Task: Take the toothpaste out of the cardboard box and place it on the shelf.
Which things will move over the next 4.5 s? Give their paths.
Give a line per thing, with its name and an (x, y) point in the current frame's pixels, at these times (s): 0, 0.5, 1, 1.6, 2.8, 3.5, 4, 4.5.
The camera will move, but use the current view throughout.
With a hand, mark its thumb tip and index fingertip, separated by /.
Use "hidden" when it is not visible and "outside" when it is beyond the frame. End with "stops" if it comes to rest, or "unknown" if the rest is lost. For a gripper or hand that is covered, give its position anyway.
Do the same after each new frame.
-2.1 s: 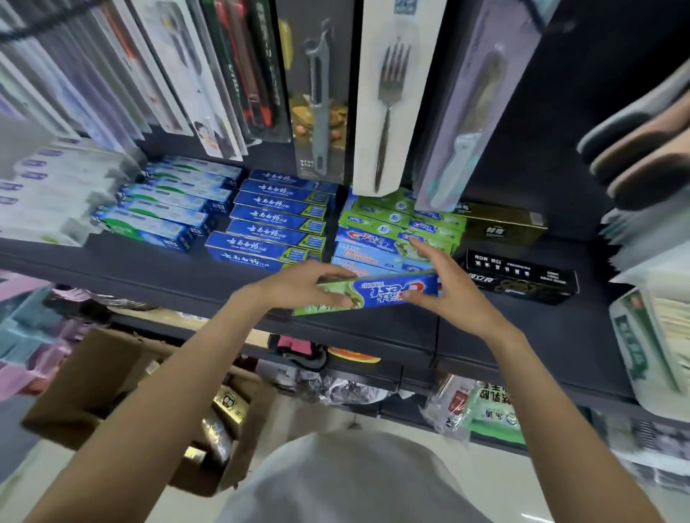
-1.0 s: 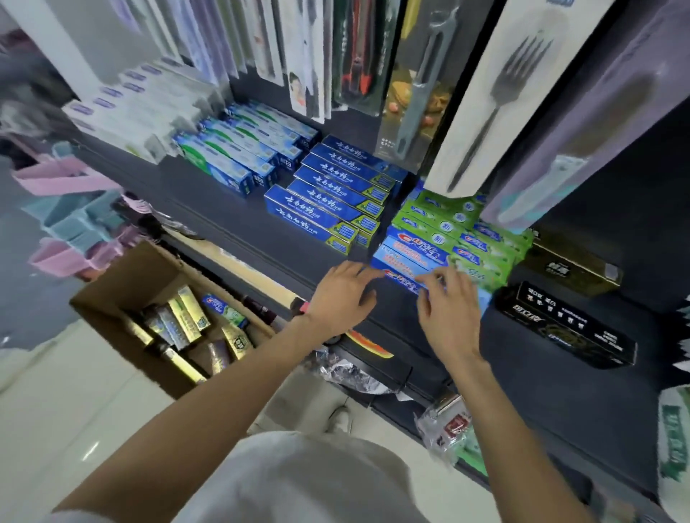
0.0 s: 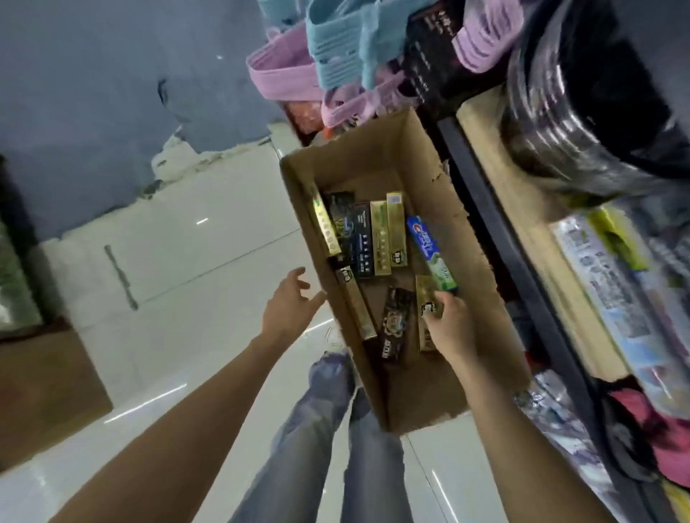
blue and green Crest toothpaste box: (431, 253) (419, 250) (438, 279) outside outside stops
gold toothpaste box: (325, 221) (325, 221) (325, 221) (325, 221) (325, 221) (325, 221) (320, 210) (420, 246)
left hand: (327, 287)/(304, 266) (329, 278)/(317, 262) (381, 253)/(351, 244) outside outside (306, 220)/(280, 202) (304, 226)/(289, 205) (373, 232)/(360, 209)
right hand: (425, 311)/(433, 296) (411, 284)/(439, 279) (438, 317)/(455, 319) outside outside (338, 240)/(346, 229) (322, 239)/(328, 194) (415, 266)/(429, 254)

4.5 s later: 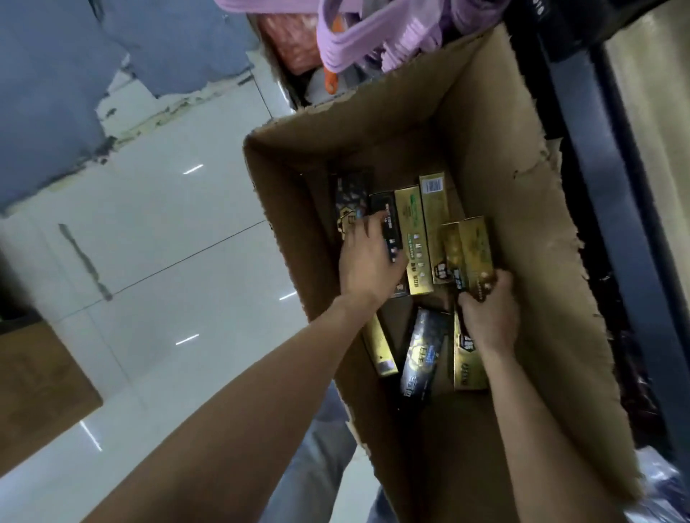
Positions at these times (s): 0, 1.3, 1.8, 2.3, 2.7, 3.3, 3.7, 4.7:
gold toothpaste box: (469, 259) (488, 296) (564, 414) hidden hidden hidden hidden hidden
gold toothpaste box: (436, 224) hidden (414, 320) hidden hidden hidden hidden hidden
right hand: (461, 294)/(483, 274) (475, 325)/(504, 306) (558, 435)/(573, 407) unknown

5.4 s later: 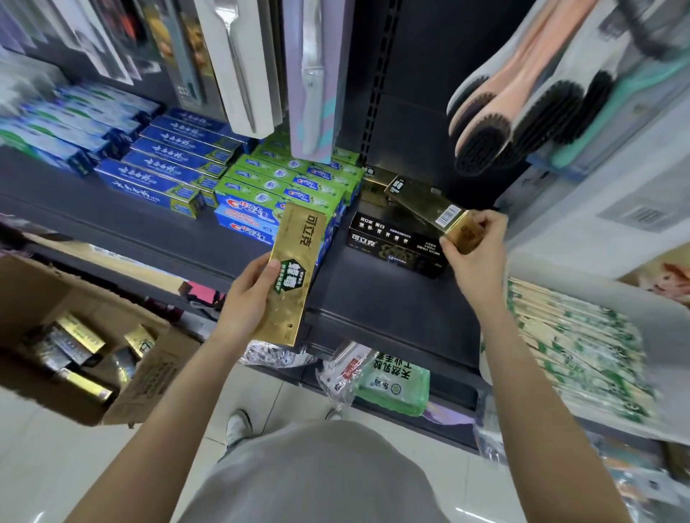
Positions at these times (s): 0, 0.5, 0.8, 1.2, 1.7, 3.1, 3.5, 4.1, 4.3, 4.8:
gold toothpaste box: (433, 211) (406, 209) (381, 190) stops
gold toothpaste box: (290, 275) (296, 264) (343, 252) (402, 207) (389, 203) hidden hidden hidden hidden hidden
gold toothpaste box: (141, 342) (141, 342) (141, 342) (141, 342) (141, 342) (141, 342) (138, 345) (120, 342) (119, 345) (29, 316)
gold toothpaste box: (85, 385) (85, 385) (85, 385) (85, 385) (85, 385) (85, 385) (82, 387) (90, 387) (97, 383) (26, 345)
left hand: (275, 258)/(281, 254) (282, 256)/(287, 259) (328, 251)/(330, 246) (364, 254)/(367, 220) (364, 263)/(365, 226) (15, 370)/(21, 353) (80, 384)/(100, 363) (88, 384)/(103, 371) (81, 382)/(101, 368) (14, 350)/(14, 335)
right hand: (441, 240)/(469, 219) (435, 227)/(450, 222) (343, 267)/(352, 237) (440, 237)/(426, 202) (410, 222)/(398, 195) (60, 336)/(69, 332) (129, 358)/(139, 324) (116, 353)/(134, 327) (115, 356)/(132, 335) (21, 327)/(60, 302)

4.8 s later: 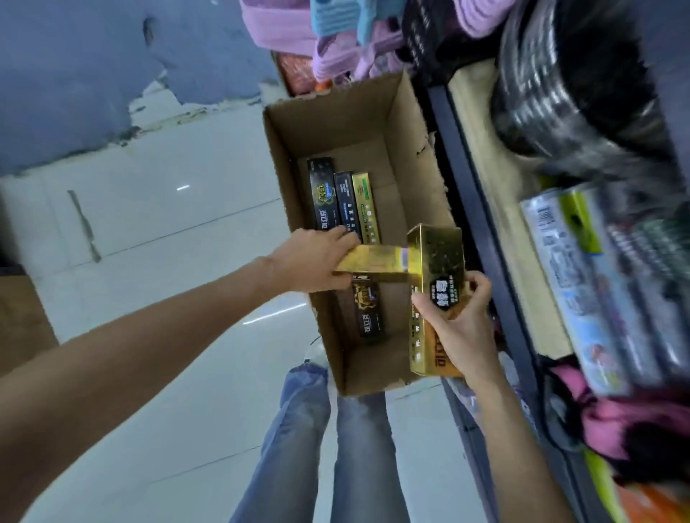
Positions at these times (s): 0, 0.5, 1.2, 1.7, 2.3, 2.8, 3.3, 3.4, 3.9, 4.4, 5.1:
gold toothpaste box: (437, 300) outside hidden hidden hidden outside hidden hidden hidden hidden hidden
gold toothpaste box: (361, 260) (408, 317) outside outside outside outside outside outside outside outside outside
left hand: (359, 275)/(364, 242) (442, 393)/(425, 352) unknown
right hand: (409, 294)/(454, 273) outside unknown

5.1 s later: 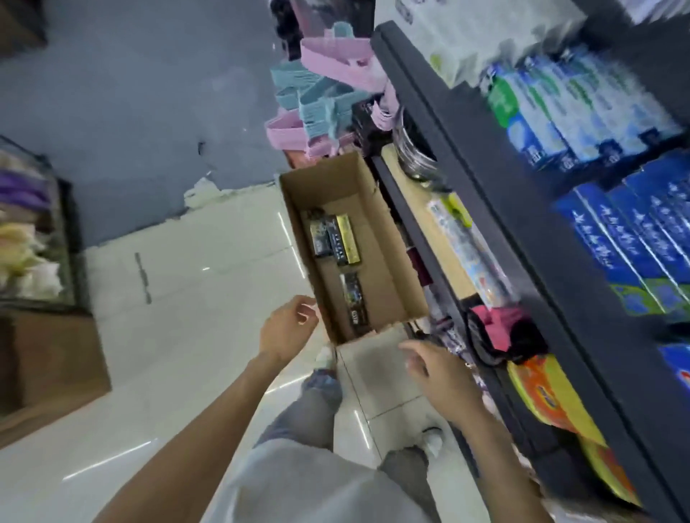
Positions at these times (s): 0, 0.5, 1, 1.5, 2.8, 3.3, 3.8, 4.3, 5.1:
gold toothpaste box: (347, 238) (347, 238) (345, 228) (364, 248) (390, 232) (585, 404) outside outside outside
black toothpaste box: (335, 240) (335, 240) (335, 240) (353, 244) (327, 183) (454, 266) outside outside outside
left hand: (313, 313)/(316, 303) (301, 242)/(284, 231) (309, 230)/(306, 217) (357, 247)/(342, 239) (321, 190)/(324, 170) (444, 277)/(460, 242) outside outside outside
right hand: (408, 360)/(399, 344) (346, 251)/(348, 239) (328, 255)/(340, 227) (358, 264)/(366, 241) (395, 236)/(403, 233) (550, 413)/(579, 418) outside outside outside

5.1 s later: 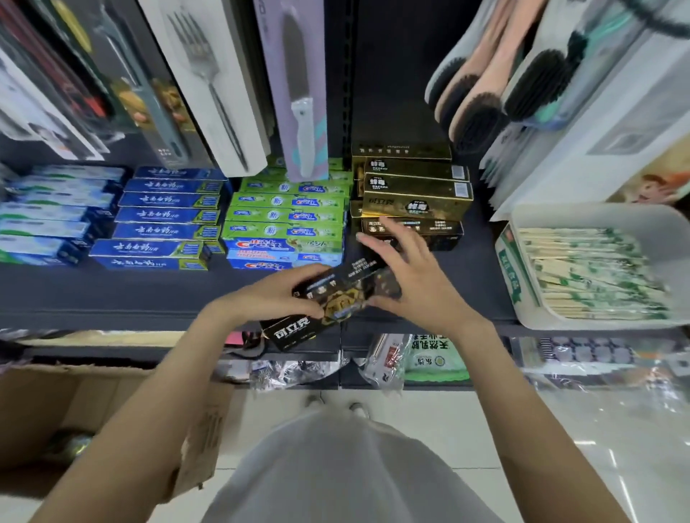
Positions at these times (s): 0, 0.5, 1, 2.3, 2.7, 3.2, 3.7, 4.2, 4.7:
black toothpaste box: (332, 299) (419, 249) (414, 228) stops
black toothpaste box: (172, 439) (172, 439) (172, 439) (170, 442) (138, 414) (71, 427) (43, 460) (174, 489) (397, 432)
black toothpaste box: (71, 444) (71, 444) (71, 444) (71, 444) (78, 443) (18, 443) outside (69, 450) (256, 438)
left hand: (330, 317)/(342, 277) (377, 270)/(385, 231) (338, 289)/(338, 265) (97, 435)/(79, 437) (108, 438)/(67, 449) (13, 460)/(38, 441) outside (61, 464)/(57, 417) (247, 456)/(230, 413)
right hand: (366, 297)/(362, 237) (447, 263)/(460, 233) (395, 292)/(397, 264) (161, 452)/(153, 425) (136, 420)/(129, 387) (66, 427)/(68, 399) (25, 426)/(74, 380) (188, 461)/(225, 451) (445, 449)/(452, 412)

